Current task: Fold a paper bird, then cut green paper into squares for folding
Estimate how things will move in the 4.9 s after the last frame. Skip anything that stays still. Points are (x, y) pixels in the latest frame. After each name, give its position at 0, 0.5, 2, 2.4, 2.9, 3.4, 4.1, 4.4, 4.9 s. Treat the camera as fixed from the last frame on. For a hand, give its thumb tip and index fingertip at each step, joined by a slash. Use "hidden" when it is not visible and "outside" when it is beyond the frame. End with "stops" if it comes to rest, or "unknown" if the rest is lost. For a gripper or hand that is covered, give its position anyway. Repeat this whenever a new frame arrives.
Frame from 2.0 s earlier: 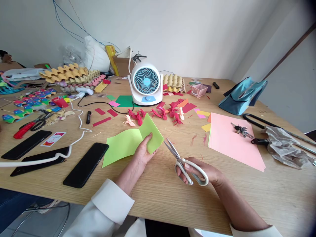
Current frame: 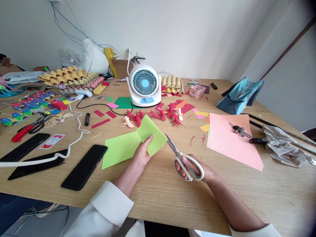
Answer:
white-handled scissors: (180, 157) (181, 157) (184, 154) (187, 151) (194, 141) (196, 140) (194, 142) (189, 147) (180, 160)
small light green paper piece: (152, 135) (152, 134) (155, 135) (154, 133) (171, 147) (175, 145) (171, 146) (159, 137) (150, 133)
left hand: (153, 135)/(150, 132) (151, 135)/(150, 131) (157, 140)/(156, 137) (158, 139)/(155, 133) (173, 156)/(173, 149) (171, 151)/(168, 136) (168, 148)/(169, 144) (157, 138)/(155, 134) (147, 134)/(146, 130)
right hand: (181, 158)/(178, 171) (184, 155)/(178, 169) (189, 153)/(180, 167) (188, 151)/(179, 158) (183, 149)/(184, 145) (185, 145)/(188, 144) (182, 148)/(185, 145) (188, 148)/(180, 154) (183, 159)/(174, 177)

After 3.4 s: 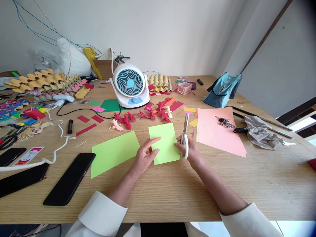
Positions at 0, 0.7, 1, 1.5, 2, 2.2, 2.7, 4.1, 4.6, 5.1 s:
white-handled scissors: (185, 136) (182, 138) (177, 144) (169, 159) (169, 157) (169, 156) (169, 155) stops
small light green paper piece: (164, 144) (161, 145) (148, 137) (139, 135) (141, 135) (141, 135) (140, 134) (140, 134) (144, 136) (145, 136)
left hand: (161, 150)/(157, 136) (158, 147)/(159, 144) (146, 139)/(145, 135) (136, 136)/(134, 132) (139, 137)/(137, 133) (140, 137)/(137, 133) (139, 136)/(137, 133) (139, 136)/(137, 133) (143, 138)/(141, 135) (143, 138)/(141, 134)
right hand: (174, 142)/(177, 141) (171, 146)/(174, 142) (176, 145)/(170, 153) (172, 157)/(165, 175) (171, 156)/(165, 173) (171, 154)/(166, 169) (169, 155)/(166, 169) (169, 155)/(169, 169) (169, 153)/(167, 167) (168, 152)/(168, 166)

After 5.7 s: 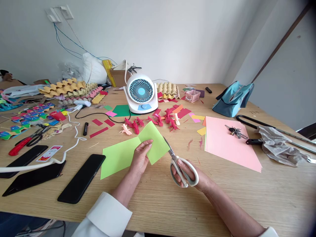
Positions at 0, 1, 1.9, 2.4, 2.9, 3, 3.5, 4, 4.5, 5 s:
white-handled scissors: (176, 160) (175, 159) (176, 156) (175, 157) (177, 154) (178, 154) (179, 153) (178, 153) (180, 153) (174, 158)
small light green paper piece: (154, 143) (158, 146) (161, 147) (159, 145) (162, 148) (163, 149) (164, 150) (164, 149) (163, 149) (156, 145)
left hand: (153, 144)/(151, 141) (157, 147)/(155, 144) (160, 149)/(158, 146) (160, 148)/(159, 146) (162, 150)/(161, 148) (162, 151)/(161, 148) (164, 152)/(162, 149) (163, 151)/(162, 148) (162, 151)/(160, 148) (154, 146)/(152, 143)
right hand: (176, 159)/(174, 174) (176, 158)/(173, 173) (177, 155)/(173, 169) (176, 155)/(168, 168) (178, 154)/(169, 166) (178, 154)/(172, 169) (179, 153)/(175, 169) (177, 154)/(177, 170) (181, 153)/(178, 169) (176, 159)/(169, 171)

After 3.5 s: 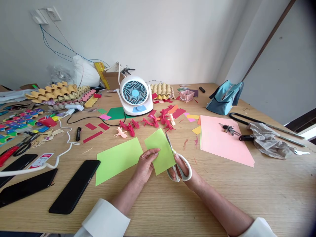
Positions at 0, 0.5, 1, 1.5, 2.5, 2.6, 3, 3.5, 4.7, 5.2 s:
white-handled scissors: (175, 154) (174, 154) (176, 154) (170, 159) (176, 153) (176, 152) (176, 152) (177, 152) (186, 144) (177, 148)
small light green paper piece: (160, 151) (159, 151) (159, 151) (151, 147) (162, 154) (162, 155) (163, 155) (164, 155) (162, 155) (156, 150)
left hand: (159, 153)/(158, 150) (159, 153)/(158, 150) (158, 152)/(156, 150) (150, 148)/(148, 145) (161, 155)/(160, 154) (162, 156)/(161, 155) (164, 157)/(164, 155) (165, 157)/(164, 155) (160, 155)/(161, 152) (152, 152)/(155, 144)
right hand: (174, 154)/(172, 170) (173, 155)/(173, 171) (177, 153)/(174, 170) (171, 160)/(165, 172) (175, 152)/(170, 168) (176, 151)/(171, 167) (176, 151)/(171, 164) (176, 151)/(173, 164) (184, 144)/(180, 153) (178, 153)/(184, 156)

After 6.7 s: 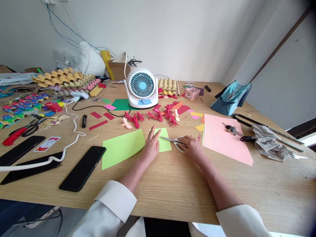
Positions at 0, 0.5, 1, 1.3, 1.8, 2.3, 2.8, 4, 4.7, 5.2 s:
white-handled scissors: (175, 141) (174, 141) (174, 141) (187, 139) stops
small light green paper piece: (162, 140) (162, 131) stops
large light green paper sheet: (122, 148) (122, 148) (120, 141) (118, 144) (156, 142) (167, 150) (161, 148) (163, 154) (159, 153) (163, 146)
left hand: (157, 141)/(162, 130) (148, 136)/(152, 125) (126, 141)/(113, 126) (135, 142)/(133, 128) (164, 158)/(166, 157) (164, 165)/(159, 165) (153, 148)/(152, 148) (138, 136)/(144, 133) (152, 144)/(152, 140) (154, 145)/(153, 139)
right hand: (180, 144)/(177, 141) (179, 144)/(177, 141) (179, 144)/(177, 141) (180, 143)/(178, 139) (176, 147)/(180, 131) (181, 148)/(177, 136) (176, 155)/(175, 158) (173, 163)/(177, 161) (170, 167)/(173, 163) (176, 149)/(173, 144)

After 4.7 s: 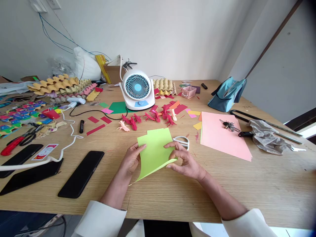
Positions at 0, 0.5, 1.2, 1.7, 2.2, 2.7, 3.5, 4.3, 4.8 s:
large light green paper sheet: (156, 154) (159, 147) (163, 147) (162, 148) (162, 148) (166, 152) (163, 154) (162, 156) (162, 157)
left hand: (148, 145)/(149, 141) (151, 146)/(150, 141) (146, 144)/(152, 144) (151, 146)/(153, 142) (151, 146)/(153, 143) (153, 149)/(155, 149) (152, 148)/(152, 152) stops
right hand: (167, 168)/(171, 163) (173, 149)/(170, 145) (173, 145)/(173, 144) (173, 147)/(173, 146) (174, 145)/(176, 149) (178, 142)/(177, 146) (175, 145)/(177, 150) (173, 147)/(176, 152) (173, 147)/(178, 153)

